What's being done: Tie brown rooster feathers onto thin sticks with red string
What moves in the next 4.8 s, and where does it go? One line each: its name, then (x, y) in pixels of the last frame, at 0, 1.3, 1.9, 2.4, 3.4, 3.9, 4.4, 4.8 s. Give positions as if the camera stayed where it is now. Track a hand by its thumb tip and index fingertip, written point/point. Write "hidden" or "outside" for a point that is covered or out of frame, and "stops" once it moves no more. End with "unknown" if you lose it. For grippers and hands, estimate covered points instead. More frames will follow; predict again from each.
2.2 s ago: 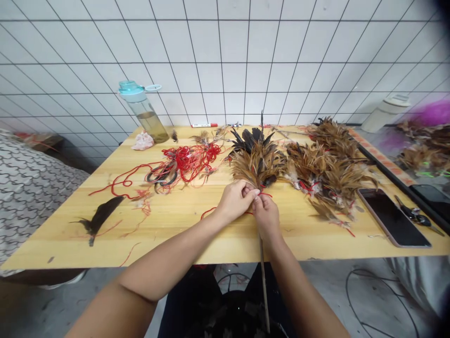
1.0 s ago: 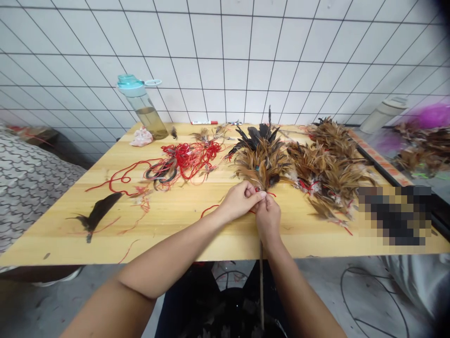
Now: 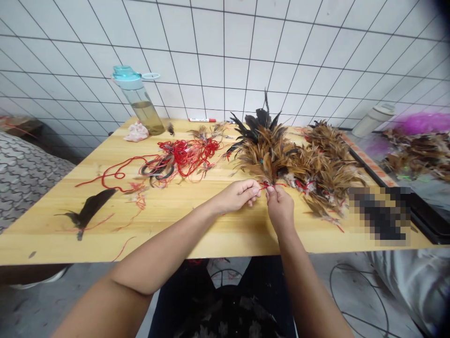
brown and black feather duster on a thin stick: (269, 161) (261, 168) (258, 166) (254, 167) (256, 173) (258, 165) (243, 163) (247, 165)
length of red string: (263, 187) (238, 228) (233, 233) (236, 232) (235, 233) (235, 232) (202, 224) (234, 229)
left hand: (262, 189)/(258, 197) (251, 199)/(252, 199) (264, 198)/(262, 200) (266, 193)/(261, 195) (259, 205)/(259, 201) (257, 195)/(258, 193) (263, 195)/(255, 206) (259, 195)/(253, 200)
right hand: (269, 186)/(268, 197) (264, 195)/(263, 205) (264, 195)/(262, 199) (261, 195)/(260, 200) (258, 214)/(260, 221) (259, 201)/(254, 207) (255, 196)/(256, 202) (251, 202)/(249, 209)

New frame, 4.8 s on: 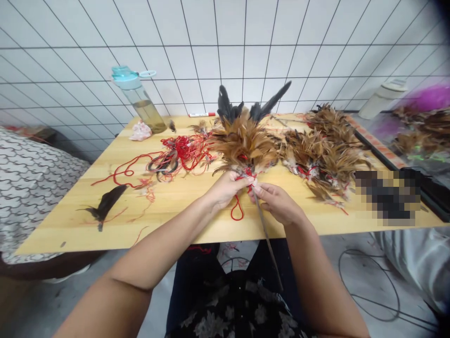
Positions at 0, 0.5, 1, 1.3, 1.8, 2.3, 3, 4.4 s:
brown and black feather duster on a thin stick: (246, 153) (253, 153) (258, 152) (260, 152) (309, 135) (298, 150) (269, 151) (268, 152)
length of red string: (237, 214) (239, 208) (240, 207) (241, 206) (248, 185) (251, 194) (236, 214) (235, 218)
right hand: (251, 188)/(251, 195) (255, 177)/(256, 184) (258, 175)/(261, 180) (258, 176)/(262, 179) (295, 175)/(301, 178) (288, 176)/(291, 184) (267, 173)/(268, 182) (266, 173)/(267, 185)

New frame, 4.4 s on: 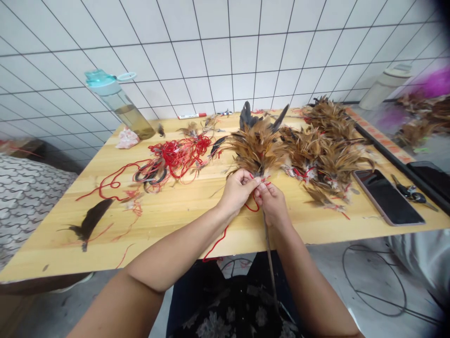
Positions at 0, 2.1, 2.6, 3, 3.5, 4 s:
brown and black feather duster on a thin stick: (259, 157) (247, 169) (256, 165) (259, 157) (251, 158) (245, 163)
length of red string: (224, 233) (208, 216) (202, 229) (240, 235) (240, 238) (244, 245)
left hand: (264, 177)/(254, 181) (229, 166)/(229, 174) (225, 199)/(224, 207) (261, 210)/(262, 197) (266, 193)/(265, 191) (267, 187)/(265, 192)
right hand: (257, 181)/(259, 192) (253, 195)/(253, 202) (263, 192)/(262, 199) unknown

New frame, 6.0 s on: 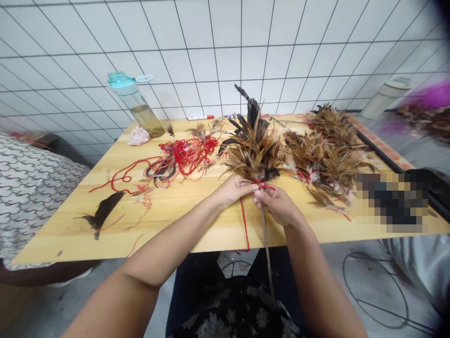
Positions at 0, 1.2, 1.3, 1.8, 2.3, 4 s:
brown and black feather duster on a thin stick: (255, 161) (252, 155) (250, 155) (241, 154) (241, 153) (248, 162)
left hand: (262, 188)/(261, 195) (260, 181)/(260, 180) (259, 182)/(258, 177) (254, 177)/(254, 175) (253, 178)/(251, 180) (220, 128)/(229, 125)
right hand: (253, 192)/(255, 195) (254, 184)/(256, 197) (256, 186)/(256, 197) (254, 183)/(251, 188) (244, 184)/(247, 190) (258, 187)/(252, 197)

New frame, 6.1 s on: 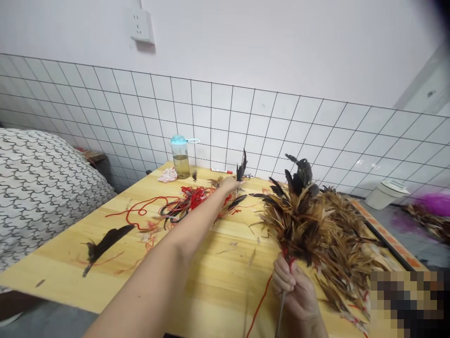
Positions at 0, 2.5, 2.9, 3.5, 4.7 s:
brown and black feather duster on a thin stick: (295, 227) (287, 234) (294, 228) (271, 228) (257, 227)
length of red string: (261, 300) (288, 337) (271, 322) (260, 319) (256, 327)
small tuft of black feathers: (241, 168) (195, 178) stops
small tuft of brown feathers: hidden hidden hidden (251, 246) (254, 258)
right hand: (294, 261)/(289, 275) (299, 281)/(278, 284) (293, 262)/(282, 267) (267, 251)/(265, 257) (257, 258)/(251, 265)

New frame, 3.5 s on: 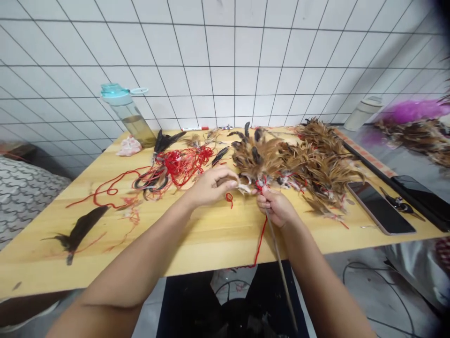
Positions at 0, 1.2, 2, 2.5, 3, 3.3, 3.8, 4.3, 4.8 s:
brown and black feather duster on a thin stick: (259, 165) (243, 167) (256, 165) (245, 169) (242, 168) (242, 166) (242, 166) (249, 166) (239, 169)
length of red string: (261, 238) (258, 244) (258, 240) (258, 243) (256, 243) (254, 243) (252, 243) (253, 244) (247, 248)
small tuft of brown feathers: (240, 186) (247, 195) (251, 190) (251, 195) (250, 194) (250, 192) (247, 189) (234, 178) hidden
left hand: (237, 183)/(238, 183) (247, 189)/(244, 190) (256, 190)/(246, 196) (258, 195)/(249, 196) (254, 193)/(244, 195) (251, 192)/(243, 195) (249, 194)/(244, 196) (245, 188)/(245, 189) (248, 207)/(255, 204)
right hand: (259, 187)/(257, 193) (249, 194)/(245, 203) (251, 192)/(255, 196) (246, 195)/(251, 202) (246, 195)/(248, 201) (249, 191)/(248, 200) (249, 194)/(249, 205) (253, 192)/(252, 199) (249, 201)/(253, 212)

